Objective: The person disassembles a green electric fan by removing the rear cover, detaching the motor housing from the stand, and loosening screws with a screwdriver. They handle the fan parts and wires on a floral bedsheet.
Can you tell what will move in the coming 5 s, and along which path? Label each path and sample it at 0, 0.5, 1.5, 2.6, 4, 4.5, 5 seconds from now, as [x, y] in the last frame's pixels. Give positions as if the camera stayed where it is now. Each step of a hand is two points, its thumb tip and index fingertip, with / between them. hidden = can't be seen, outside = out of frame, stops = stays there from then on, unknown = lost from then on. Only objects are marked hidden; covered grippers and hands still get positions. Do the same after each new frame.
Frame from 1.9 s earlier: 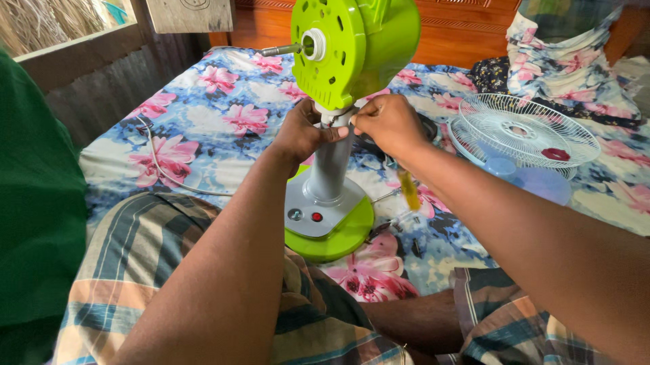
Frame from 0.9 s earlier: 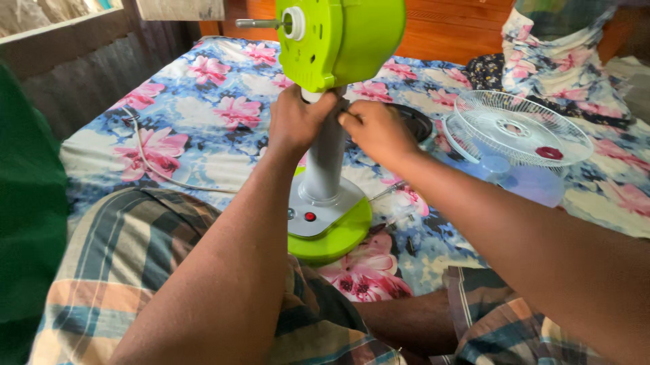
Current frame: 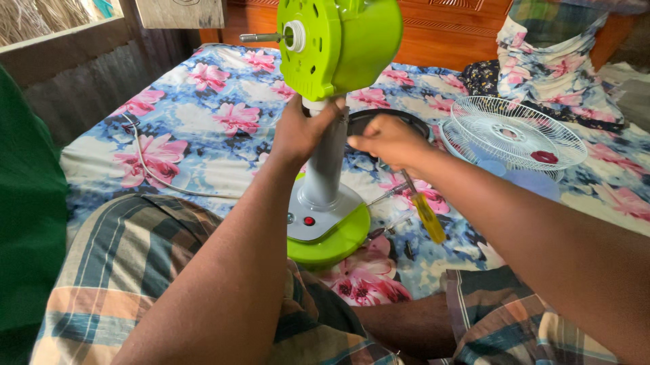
green fan motor housing: [338, 41] [311, 34] [210, 117] [265, 123] [287, 129] [286, 128] [291, 132]
grey fan stand with green base: [321, 200] [330, 194] [315, 149] [360, 174] [381, 170] [391, 167] [384, 160]
yellow-handled screwdriver: [421, 205] [447, 209] [498, 218] stops
left hand: [342, 107]/[322, 96] [337, 88]/[320, 85] [232, 114]/[273, 101] [319, 112]/[315, 125] [370, 139]/[352, 119] [367, 116]/[349, 102] [431, 145]/[419, 142]
right hand: [352, 141]/[368, 147] [419, 223]/[434, 224] [402, 174]/[399, 179] [404, 184]/[402, 179] [403, 188]/[401, 183] [396, 177]/[391, 176] [426, 174]/[420, 171]

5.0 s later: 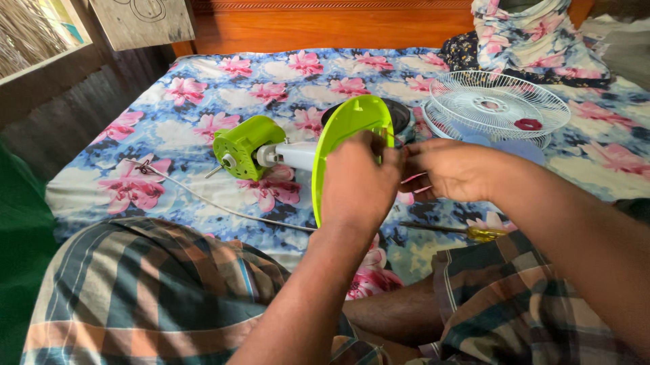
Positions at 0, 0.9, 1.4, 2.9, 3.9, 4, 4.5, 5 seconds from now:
left hand: [390, 143]/[381, 140] [398, 179]/[395, 177] [401, 181]/[400, 180] [405, 191]/[398, 186] [375, 238]/[369, 247] [372, 233]/[373, 240] [374, 236]/[371, 234] [374, 238]/[365, 234]
right hand: [401, 169]/[395, 166] [401, 154]/[401, 169] [401, 159]/[403, 170] [405, 159]/[399, 171] [386, 217]/[377, 220] [390, 214]/[379, 217] [387, 233]/[378, 239] [388, 241]/[377, 246]

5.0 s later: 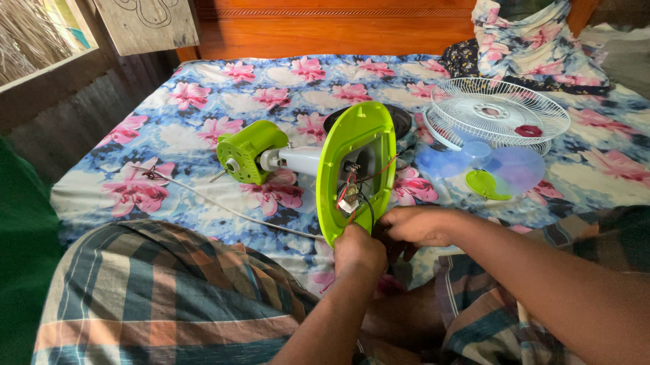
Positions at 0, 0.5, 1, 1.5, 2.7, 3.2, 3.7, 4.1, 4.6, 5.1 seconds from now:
white power cord: [259, 222] [269, 219] [274, 222] [275, 224] [275, 225] [284, 227] [286, 226] [284, 224] [286, 225] [300, 232]
left hand: [373, 242]/[364, 238] [385, 240]/[372, 236] [384, 204]/[388, 205] [387, 213]/[387, 213] [396, 223]/[390, 225] [442, 271]/[422, 268] [427, 253]/[413, 237] [411, 222]/[401, 211] [442, 263]/[418, 251] [270, 136]/[277, 143]
right hand: [386, 245]/[375, 249] [387, 229]/[384, 230] [393, 199]/[392, 199] [389, 206]/[392, 216] [401, 188]/[398, 194] [415, 194]/[411, 195] [400, 190]/[401, 191] [414, 169]/[411, 166] [406, 191]/[408, 199] [409, 163]/[408, 167]

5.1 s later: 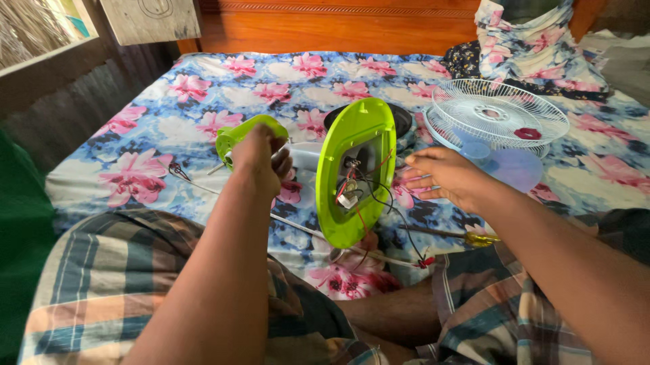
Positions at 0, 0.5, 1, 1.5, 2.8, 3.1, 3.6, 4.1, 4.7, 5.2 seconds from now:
green fan motor housing: [242, 139] [242, 139] [226, 63] [261, 37] [321, 58] [329, 58] [346, 54] [348, 54] [347, 56] [343, 62]
grey fan stand with green base: [350, 167] [350, 167] [341, 153] [314, 180] [324, 212] [332, 214] [334, 211] [336, 211] [337, 212] [333, 216]
left hand: [270, 128]/[277, 136] [285, 129]/[286, 151] [276, 68]/[265, 67] [298, 84]/[280, 70] [337, 111]/[331, 113] [349, 115]/[318, 106] [358, 114]/[331, 97] stops
right hand: [409, 160]/[408, 164] [409, 160]/[406, 163] [413, 162]/[407, 163] [404, 168]/[399, 165] [343, 126]/[346, 128] [361, 115]/[355, 140] [364, 127]/[366, 141] [363, 127]/[370, 138] [370, 127]/[366, 140] [360, 135]/[365, 152]

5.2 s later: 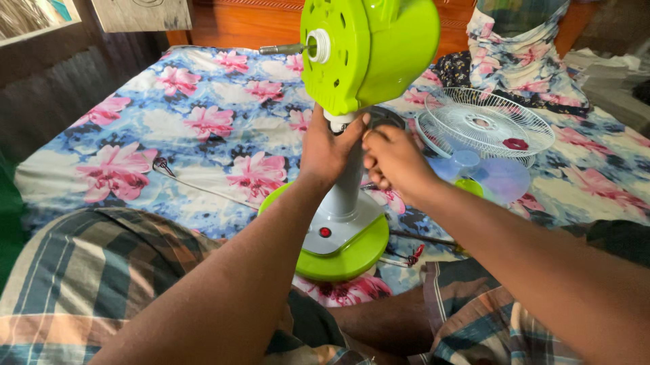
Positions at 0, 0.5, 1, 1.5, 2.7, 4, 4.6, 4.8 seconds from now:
green fan motor housing: [368, 53] [373, 52] [376, 49] [381, 48] [390, 50] [387, 49] stops
left hand: [367, 116]/[343, 94] [367, 119]/[345, 99] [371, 117]/[347, 98] [372, 119]/[346, 97] [377, 122]/[353, 93] [375, 121]/[354, 103] stops
right hand: [365, 132]/[369, 150] [369, 125]/[371, 139] [371, 125]/[371, 139] [378, 129]/[375, 149] [377, 135]/[380, 152] [380, 126]/[376, 140] [374, 132]/[374, 142] [382, 125]/[392, 134]

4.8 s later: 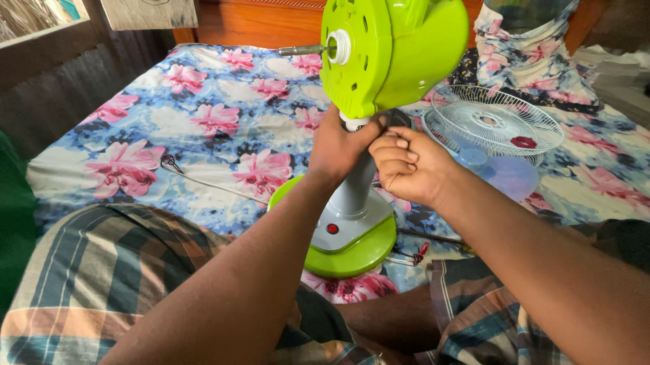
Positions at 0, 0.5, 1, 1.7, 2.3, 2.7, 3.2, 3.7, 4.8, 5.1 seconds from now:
green fan motor housing: [391, 53] [393, 52] [397, 47] [398, 46] [310, 29] [350, 39] [380, 44] [344, 42] hidden hidden
grey fan stand with green base: [346, 210] [349, 213] [351, 211] [352, 211] [336, 196] [342, 204] [357, 209] [352, 206] [347, 223] [346, 227]
small metal bolt: [385, 130] hidden hidden hidden [393, 117] [416, 190] hidden hidden hidden hidden
left hand: [382, 121]/[362, 100] [384, 116]/[358, 101] [387, 116]/[360, 102] [388, 117]/[367, 102] [328, 95]/[317, 84] [357, 105]/[345, 98] [375, 102]/[371, 92] [359, 90]/[358, 81] unknown
right hand: [388, 126]/[399, 134] [384, 141]/[387, 152] [386, 140]/[388, 153] [385, 141]/[390, 151] [406, 134]/[400, 148] [421, 199]/[423, 201] [375, 142]/[379, 113] [359, 137]/[366, 112] [336, 145]/[332, 128] outside

